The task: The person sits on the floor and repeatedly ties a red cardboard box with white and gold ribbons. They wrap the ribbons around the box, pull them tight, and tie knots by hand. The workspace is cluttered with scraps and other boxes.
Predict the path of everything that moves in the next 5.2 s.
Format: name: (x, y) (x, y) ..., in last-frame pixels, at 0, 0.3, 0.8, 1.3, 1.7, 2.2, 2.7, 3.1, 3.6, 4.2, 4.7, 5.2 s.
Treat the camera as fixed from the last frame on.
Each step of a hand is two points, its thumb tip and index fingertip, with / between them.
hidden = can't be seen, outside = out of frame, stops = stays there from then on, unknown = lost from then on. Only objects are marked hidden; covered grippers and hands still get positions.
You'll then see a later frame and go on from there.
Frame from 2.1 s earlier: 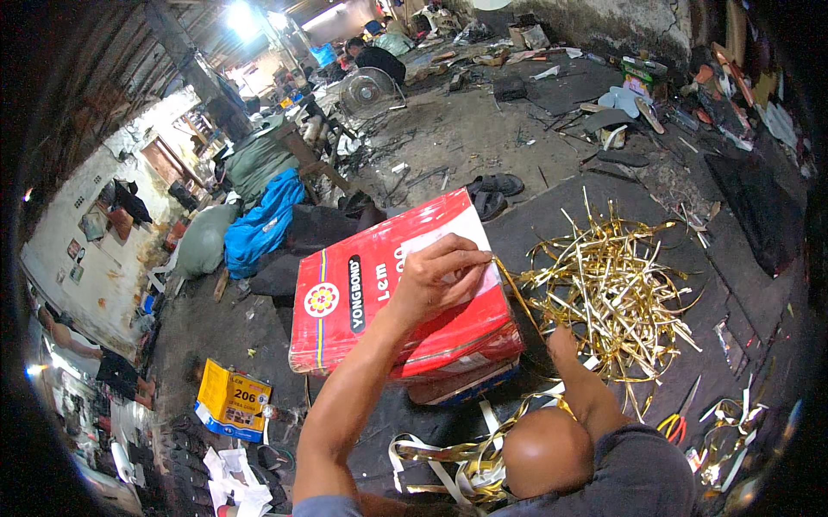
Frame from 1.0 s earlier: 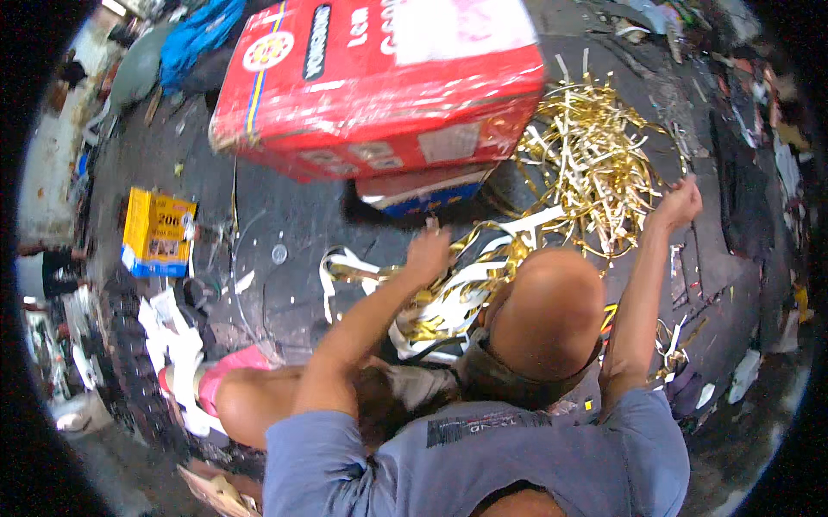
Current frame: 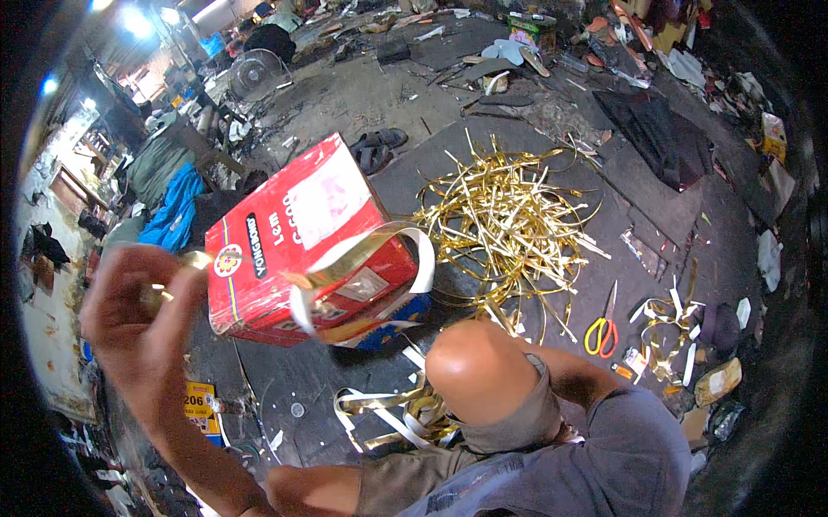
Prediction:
white and gold ribbon strip: (356, 252) (352, 301) (327, 296) (388, 345) (399, 377) (419, 335) (373, 334) (275, 255) (283, 235) (305, 224) (265, 255) (259, 259)
left hand: (190, 277)/(172, 271) (292, 264)/(270, 269) (223, 266)/(207, 272) (319, 370)/(304, 352) (387, 329)/(369, 302) (416, 433)/(422, 409) (407, 347)/(375, 272) (224, 283)/(222, 294) (240, 292)/(249, 311) (291, 234)/(275, 213) (355, 200)/(349, 190) (356, 197)/(355, 196)
right hand: (448, 351)/(446, 335) (422, 294)/(404, 235) (383, 275)/(387, 280) (440, 291)/(440, 293) (407, 341)/(394, 342) (410, 264)/(405, 279) (404, 303)/(423, 300) (339, 201)/(354, 208) (339, 163)/(347, 168) (355, 163)/(359, 162) (360, 183)/(359, 174) (374, 193)/(367, 183)

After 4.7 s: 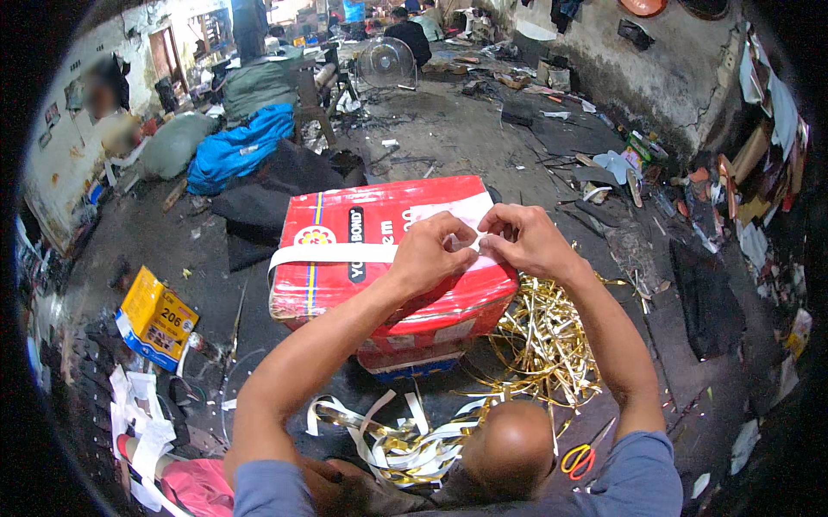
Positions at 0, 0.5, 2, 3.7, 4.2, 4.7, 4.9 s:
white and gold ribbon strip: (362, 253) (358, 255) (365, 261) (346, 275) (479, 282) (474, 287) (481, 290)
left hand: (472, 253)/(469, 240) (477, 252)/(474, 250) (488, 246)/(486, 246) (489, 244)/(488, 243) (490, 243)/(491, 242) (485, 243)/(491, 241) (486, 247)/(498, 241)
right hand: (485, 241)/(487, 232) (497, 259)/(494, 246) (504, 228)/(504, 247) (480, 287)/(479, 298) (474, 326)/(475, 329) (482, 333)/(485, 337) (490, 334)/(492, 338)

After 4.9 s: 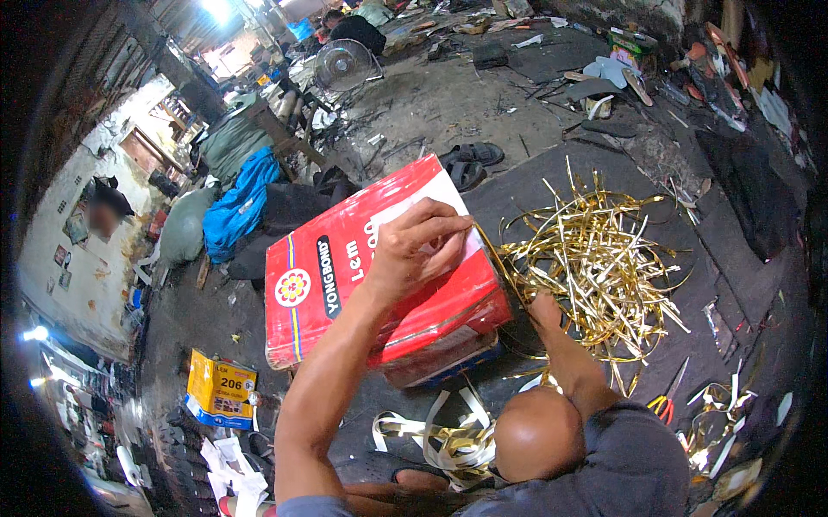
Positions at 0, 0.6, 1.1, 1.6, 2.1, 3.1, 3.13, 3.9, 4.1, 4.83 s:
white and gold ribbon strip: (498, 265) (500, 192) hidden hidden hidden hidden hidden hidden hidden hidden
white and gold ribbon strip: hidden hidden hidden (503, 393) (495, 386) (339, 281) (342, 281) (333, 279) (339, 278) (340, 284)
left hand: (459, 233)/(469, 222) (456, 241)/(462, 229) (510, 396)/(506, 381) (496, 410)/(494, 408) (481, 401)/(481, 397) (447, 235)/(437, 220) (448, 234)/(439, 221) (451, 234)/(446, 228) (448, 234)/(442, 232) (459, 223)/(456, 221)
right hand: (533, 299)/(538, 302) (553, 292)/(557, 291) (572, 274)/(572, 275) (575, 332)/(572, 311) (513, 393)/(510, 371) (454, 230)/(456, 206) (457, 230)/(458, 207) (469, 230)/(465, 214) (467, 222)/(467, 212) (462, 197)/(491, 209)

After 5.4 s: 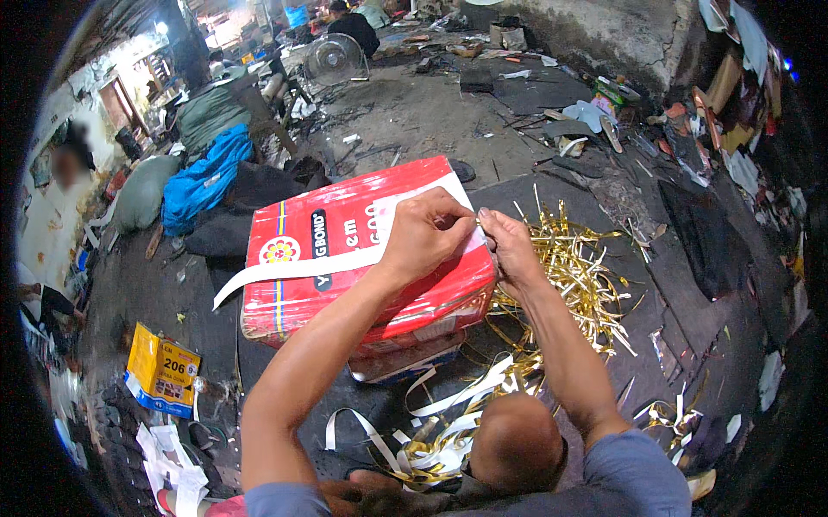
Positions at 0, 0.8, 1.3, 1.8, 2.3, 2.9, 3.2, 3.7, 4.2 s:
white and gold ribbon strip: (323, 265) (329, 265) (312, 268) (466, 271) (474, 275) (475, 272) (473, 275) hidden hidden
left hand: (471, 222)/(468, 221) (462, 225)/(460, 227) (460, 225)/(460, 224) (455, 227)/(457, 227) (459, 231)/(473, 225) (450, 237)/(466, 226) (450, 251)/(470, 224) (511, 341)/(524, 333) (424, 423)/(422, 417)
right hand: (482, 207)/(484, 233) (466, 204)/(465, 221) (466, 244)/(466, 251) (472, 327)/(474, 332) (493, 327)/(497, 327) (508, 324)/(507, 328) (517, 320)/(518, 324) (532, 327)/(532, 329) (604, 293)/(605, 292)

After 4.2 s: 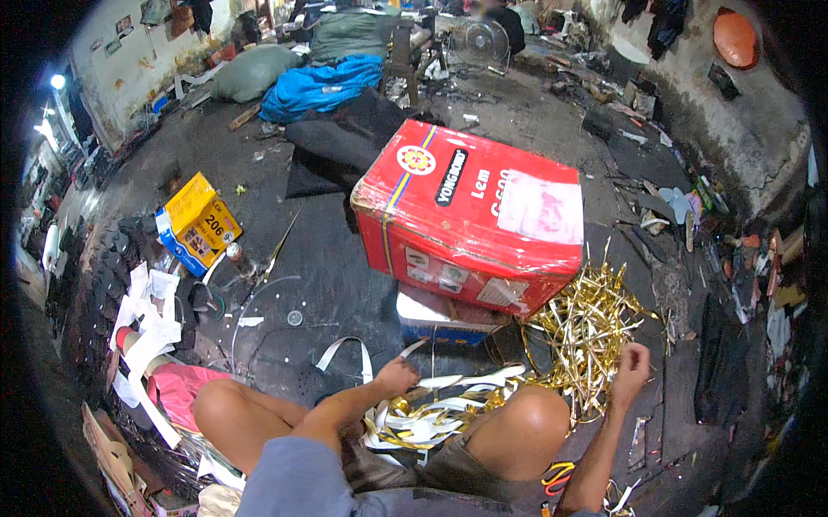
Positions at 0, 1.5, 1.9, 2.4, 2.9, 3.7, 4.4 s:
white and gold ribbon strip: (413, 348) (430, 192) (439, 188) (442, 182) (438, 182) (447, 189) (440, 193)
left hand: (411, 388)/(411, 383) (553, 227)/(550, 210) (547, 226)/(547, 219) (549, 225)/(544, 221) (550, 221)/(546, 219) (572, 228)/(566, 227) (566, 228)/(565, 227)
right hand: (625, 349)/(626, 349) (557, 221)/(563, 211) (560, 237)/(564, 230) (566, 229)/(569, 224) (569, 215)/(572, 226) (580, 194)/(581, 218) (549, 255)/(541, 263)

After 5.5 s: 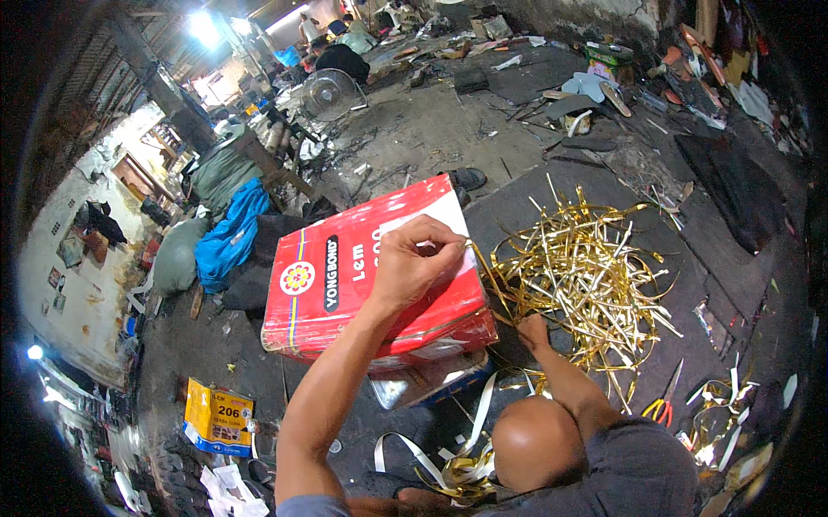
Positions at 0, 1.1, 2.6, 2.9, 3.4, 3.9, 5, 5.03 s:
white and gold ribbon strip: (490, 278) (526, 280) hidden hidden hidden hidden hidden hidden
black fabric sheet: (265, 252) (265, 252) (265, 252) (265, 252) (265, 252) (265, 252) (300, 276) (297, 278)
left hand: (459, 245)/(460, 244) (473, 260)/(482, 237) (267, 456)/(248, 432) (276, 511)/(266, 499) (327, 506)/(329, 498) (384, 481)/(395, 473) (314, 288)/(321, 305) (312, 291)/(318, 306)
right hand: (518, 323)/(518, 327) (543, 311)/(547, 316) (670, 266)/(664, 268) (688, 265)/(679, 265) (638, 289)/(637, 295) (578, 345)/(574, 344) (599, 370)/(601, 373) (595, 367)/(597, 371)

